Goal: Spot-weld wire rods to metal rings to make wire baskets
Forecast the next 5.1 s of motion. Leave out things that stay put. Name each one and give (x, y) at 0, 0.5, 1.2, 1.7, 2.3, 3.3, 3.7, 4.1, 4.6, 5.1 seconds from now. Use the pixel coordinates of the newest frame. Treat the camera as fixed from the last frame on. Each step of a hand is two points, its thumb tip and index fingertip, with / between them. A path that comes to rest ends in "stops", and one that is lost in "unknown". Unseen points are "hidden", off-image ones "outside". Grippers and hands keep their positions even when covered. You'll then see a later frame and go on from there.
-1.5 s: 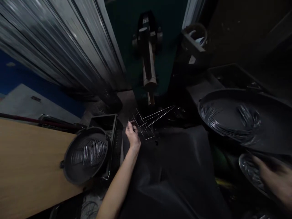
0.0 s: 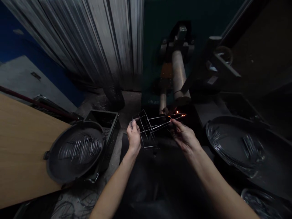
round wire basket: (151, 128) (150, 124) (152, 132) (159, 145) (156, 133) (150, 128) (150, 127) (152, 126) (152, 124) (150, 124)
small bent wire piece: hidden hidden hidden hidden hidden (172, 128) (171, 121) (171, 120) (170, 118) hidden
left hand: (134, 119)/(138, 119) (133, 115)/(136, 115) (148, 153)/(151, 150) (138, 132)/(140, 132) (141, 128)/(143, 129) (135, 123)/(137, 125) (134, 122)/(137, 123) (136, 118)/(139, 121) (136, 115)/(139, 118) (135, 114)/(138, 116)
right hand: (170, 118)/(174, 119) (178, 123)/(180, 126) (163, 131)/(160, 132) (179, 171)/(173, 167) (255, 203)/(265, 213) (172, 126)/(172, 125) (172, 123)/(172, 124) (171, 122)/(173, 122) (169, 119)/(173, 120) (176, 126)/(179, 127)

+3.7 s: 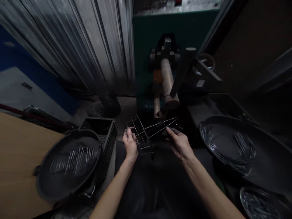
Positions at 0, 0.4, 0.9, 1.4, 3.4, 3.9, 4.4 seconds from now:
round wire basket frame: hidden hidden hidden hidden hidden (153, 154) (167, 163)
left hand: (130, 128)/(133, 129) (131, 125)/(135, 127) (132, 122)/(135, 124) (130, 120)/(134, 122) (65, 170)/(64, 174) (119, 140)/(122, 148) (156, 161)/(156, 146)
right hand: (166, 127)/(167, 128) (165, 126)/(167, 127) (163, 124)/(167, 124) (171, 130)/(173, 131) unknown

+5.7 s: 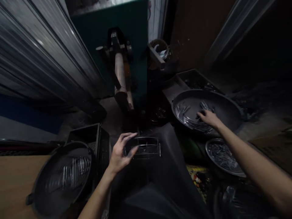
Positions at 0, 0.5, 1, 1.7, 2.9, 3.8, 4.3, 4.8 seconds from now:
round wire basket frame: (142, 148) (142, 148) (142, 148) (139, 150) (130, 121) (130, 119) (133, 122) (133, 122)
curved wire rod: hidden hidden (207, 102) (148, 122) (141, 111) (137, 113) (136, 110) (136, 110)
left hand: (138, 145)/(137, 134) (154, 150)/(157, 139) (186, 136)/(187, 125) (142, 153)/(138, 137) (131, 123)/(121, 108) (129, 121)/(119, 105) (120, 147)/(112, 138) (180, 134)/(182, 125)

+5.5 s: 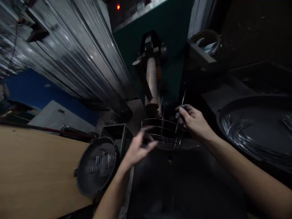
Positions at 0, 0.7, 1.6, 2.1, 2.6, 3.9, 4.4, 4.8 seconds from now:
round wire basket frame: (161, 134) (161, 132) (157, 131) (169, 165) (180, 183) (169, 180) (171, 173) (166, 140)
curved wire rod: (163, 119) (162, 122) (160, 122) (167, 130) hidden hidden hidden hidden
curved wire rod: (181, 109) (161, 115) (161, 124) (171, 138) hidden hidden hidden hidden
left hand: (161, 141)/(158, 126) (149, 128)/(138, 114) (147, 127)/(137, 110) (154, 164)/(152, 149) (157, 204)/(153, 176) (168, 163)/(174, 157) (162, 179)/(161, 157) (161, 148)/(151, 132)
right hand: (176, 108)/(176, 112) (156, 102)/(162, 104) (158, 102)/(163, 102) (167, 125)/(167, 128) (184, 153)/(182, 147) (160, 172)/(165, 170) (154, 162)/(164, 157) (156, 125)/(166, 122)

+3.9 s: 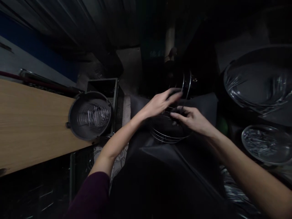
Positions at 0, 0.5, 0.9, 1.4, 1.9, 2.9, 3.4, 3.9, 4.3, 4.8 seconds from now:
round wire basket frame: (170, 123) (169, 118) (174, 85) (174, 71) (174, 69) (170, 72) (169, 70) (174, 75) (184, 85) (195, 124)
left hand: (180, 105)/(183, 101) (162, 124)/(164, 105) (168, 95)/(162, 74) (167, 80)/(160, 54) (168, 75)/(160, 47) (162, 75)/(149, 46) (161, 70)/(147, 41) (162, 84)/(155, 56) (171, 80)/(175, 78) (183, 80)/(179, 92)
right hand: (170, 114)/(171, 115) (165, 105)/(172, 103) (178, 56)/(185, 59) (177, 38)/(184, 43) (175, 35)/(183, 40) (173, 35)/(185, 36) (171, 33)/(182, 37) outside/(200, 8) (167, 95)/(164, 93) (241, 90)/(221, 88)

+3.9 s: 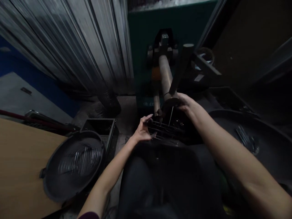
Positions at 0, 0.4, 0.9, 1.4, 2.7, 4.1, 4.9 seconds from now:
round wire basket frame: (165, 130) (173, 141) (187, 188) outside (178, 184) (168, 181) (162, 170)
left hand: (156, 133)/(150, 115) (164, 138)/(166, 133) (171, 152)/(171, 155) (158, 152)/(161, 146) (156, 121)/(155, 119) (152, 118)/(152, 119) (134, 157)/(141, 164)
right hand: (168, 91)/(175, 95) (162, 148)/(159, 145) (213, 160)/(201, 152) (183, 157)/(174, 147) (177, 124)/(167, 116) (170, 118)/(171, 121) (213, 139)/(199, 137)

